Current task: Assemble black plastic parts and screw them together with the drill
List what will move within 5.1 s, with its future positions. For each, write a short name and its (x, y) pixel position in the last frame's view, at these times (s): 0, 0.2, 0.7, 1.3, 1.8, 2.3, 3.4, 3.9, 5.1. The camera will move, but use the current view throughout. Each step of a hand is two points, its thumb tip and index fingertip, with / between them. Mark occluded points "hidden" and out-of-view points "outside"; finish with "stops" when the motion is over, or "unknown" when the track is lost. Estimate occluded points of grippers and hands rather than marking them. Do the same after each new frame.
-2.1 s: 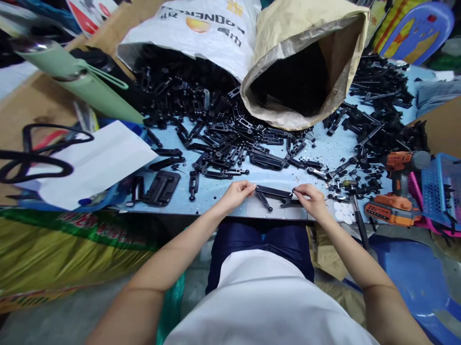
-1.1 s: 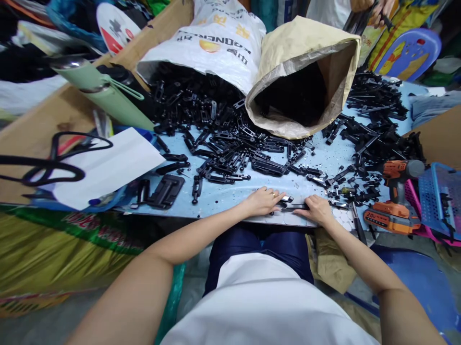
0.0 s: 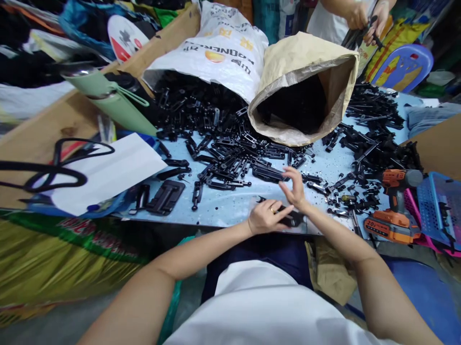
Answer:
black plastic hinged assembly: (290, 218) (276, 189) (269, 183) stops
black plastic channel bar: hidden hidden hidden (288, 208) (288, 209) (279, 207) (267, 209) (267, 208) (261, 213)
short black plastic link: hidden hidden hidden (259, 194) (276, 198) (273, 198) hidden hidden hidden
forked black plastic arm: hidden hidden hidden hidden hidden hidden (344, 173) (308, 193) (284, 219)
left hand: (289, 233)/(292, 213) (280, 197)/(284, 192) (240, 155)/(241, 151) (263, 196)/(261, 192) (272, 202)/(277, 192) (268, 200)/(273, 190) (265, 210)/(271, 205) (269, 209)/(272, 204) (281, 223)/(276, 212)
right hand: (285, 182)/(281, 174) (300, 139)/(301, 135) (298, 130)/(305, 130) (294, 193)/(300, 183) (284, 200)/(275, 186) (273, 206)/(270, 187) (340, 167)/(341, 171) (316, 200)/(316, 194) (290, 222)/(293, 217)

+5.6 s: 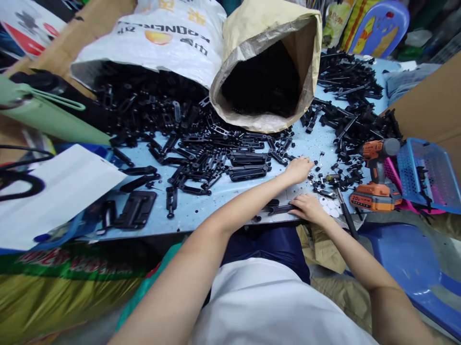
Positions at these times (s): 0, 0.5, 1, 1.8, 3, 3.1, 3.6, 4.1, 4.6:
black plastic channel bar: (269, 204) (269, 204) (259, 201) (260, 201) (252, 194) (252, 182) (245, 180) stops
black plastic channel bar: hidden hidden hidden hidden hidden hidden (278, 96) (272, 199) (279, 205)
forked black plastic arm: (284, 209) (294, 208) (281, 208) (287, 205) hidden hidden hidden hidden hidden
left hand: (305, 169)/(309, 168) (316, 164)/(318, 165) (237, 193)/(235, 190) (242, 204)/(247, 197) (261, 201)/(262, 190) (257, 190)/(259, 181) (209, 149)/(205, 148) (205, 175)/(207, 174) (241, 206)/(246, 195)
right hand: (287, 212)/(289, 205) (323, 153)/(324, 152) (278, 195)/(282, 197) (274, 205)/(274, 205) (264, 138)/(265, 138) (264, 120)/(267, 121) (269, 96)/(275, 86) (267, 207)/(265, 194) (274, 215)/(265, 217)

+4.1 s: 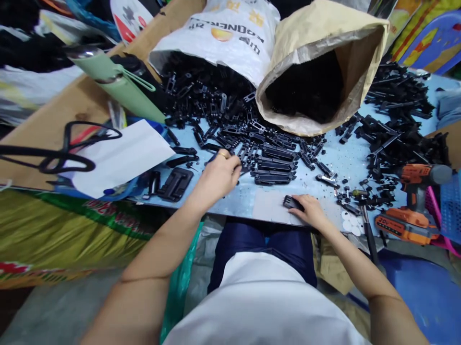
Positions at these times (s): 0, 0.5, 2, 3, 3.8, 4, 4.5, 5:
black plastic channel bar: (294, 203) (302, 212) (283, 205) (277, 208) (272, 205) (272, 206) (272, 206) (293, 207)
forked black plastic arm: hidden hidden hidden (316, 188) (294, 215) (293, 216) (294, 211) (302, 218)
left hand: (241, 168)/(242, 168) (265, 204)/(271, 194) (268, 208)/(268, 191) (298, 204)/(299, 193) (289, 220)/(286, 201) (289, 221)/(286, 202) (290, 217)/(286, 204) (329, 164)/(334, 160)
right hand: (287, 210)/(287, 197) (294, 220)/(284, 219) (330, 148)/(336, 141) (320, 188)/(302, 181) (298, 218)/(302, 214) (298, 220)/(302, 215) (299, 213)/(303, 208) (306, 220)/(307, 214)

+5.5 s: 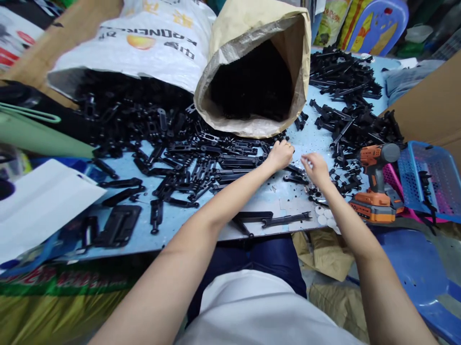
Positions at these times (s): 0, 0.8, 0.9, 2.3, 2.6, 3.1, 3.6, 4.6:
black plastic channel bar: (254, 217) (245, 216) (246, 217) (256, 214) (249, 237) (243, 246) (240, 199) (235, 202)
forked black plastic arm: (287, 219) (287, 219) (287, 219) (277, 217) (270, 244) hidden hidden hidden
left hand: (289, 154)/(290, 154) (228, 212)/(232, 212) (228, 213)/(231, 212) (259, 223)/(258, 208) (250, 228)/(244, 232) (248, 276)/(255, 234) (247, 206)/(249, 194) (204, 146)/(207, 145)
right hand: (298, 161)/(296, 160) (272, 200)/(274, 196) (271, 208)/(271, 206) (275, 221)/(281, 209) (274, 251)/(286, 236) (246, 215)/(239, 206) (251, 153)/(251, 147) (257, 181)/(255, 173)

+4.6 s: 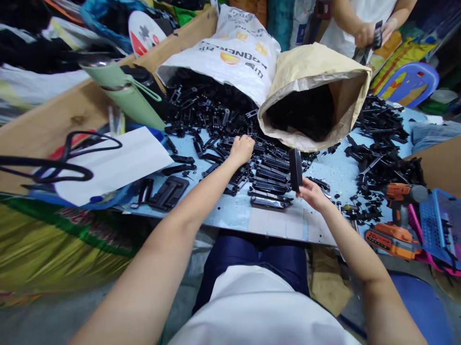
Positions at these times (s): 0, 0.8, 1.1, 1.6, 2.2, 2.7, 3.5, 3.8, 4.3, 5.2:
black plastic channel bar: (295, 170) (318, 234) (301, 223) (302, 226) (285, 226) (280, 224) (277, 222) (275, 222) (292, 228) (292, 228)
short black plastic link: hidden (252, 196) (280, 215) (284, 214) (264, 227) hidden hidden hidden hidden hidden
forked black plastic arm: hidden hidden hidden hidden hidden hidden (287, 232) (287, 229) (293, 236) (305, 236)
left hand: (252, 148)/(254, 147) (247, 201)/(254, 185) (274, 216)/(280, 205) (280, 219)/(285, 204) (259, 219)/(256, 204) (269, 223)/(283, 220) (283, 239)/(281, 219) (281, 232)/(280, 220) (317, 222)/(319, 216) (332, 202)/(333, 203)
right hand: (297, 188)/(293, 181) (315, 235)/(314, 226) (294, 222)/(290, 207) (288, 222)/(283, 201) (305, 195)/(304, 185) (362, 168)/(369, 164) (289, 235)/(292, 230) (290, 232)/(292, 226) (293, 237)/(295, 231) (353, 203)/(350, 201)

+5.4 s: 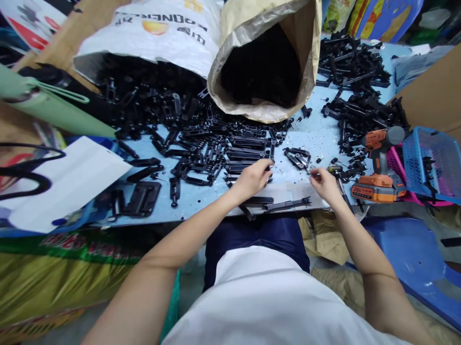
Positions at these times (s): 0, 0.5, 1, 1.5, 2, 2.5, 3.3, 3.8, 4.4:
black plastic channel bar: (258, 200) (242, 202) (241, 201) (242, 201) (248, 201) (261, 201) (241, 194) (246, 195) (246, 195)
forked black plastic arm: (290, 204) (277, 206) (278, 203) (279, 203) (281, 203) (283, 205) hidden hidden hidden
orange cordless drill: (380, 164) (380, 164) (380, 164) (380, 164) (380, 164) (380, 164) (380, 164) (376, 164) (264, 104)
left hand: (270, 171)/(275, 168) (226, 195)/(232, 200) (230, 193)/(234, 194) (232, 193)/(236, 193) (242, 201)/(244, 194) (265, 209)/(257, 201) (265, 198)/(259, 179) (269, 152)/(258, 140) (277, 157)/(263, 141)
right hand: (311, 177)/(308, 174) (272, 199)/(269, 202) (271, 201)/(267, 200) (271, 201)/(265, 200) (273, 209)/(266, 197) (278, 214)/(291, 205) (366, 164)/(393, 157) (356, 150)/(364, 149) (253, 119)/(250, 113)

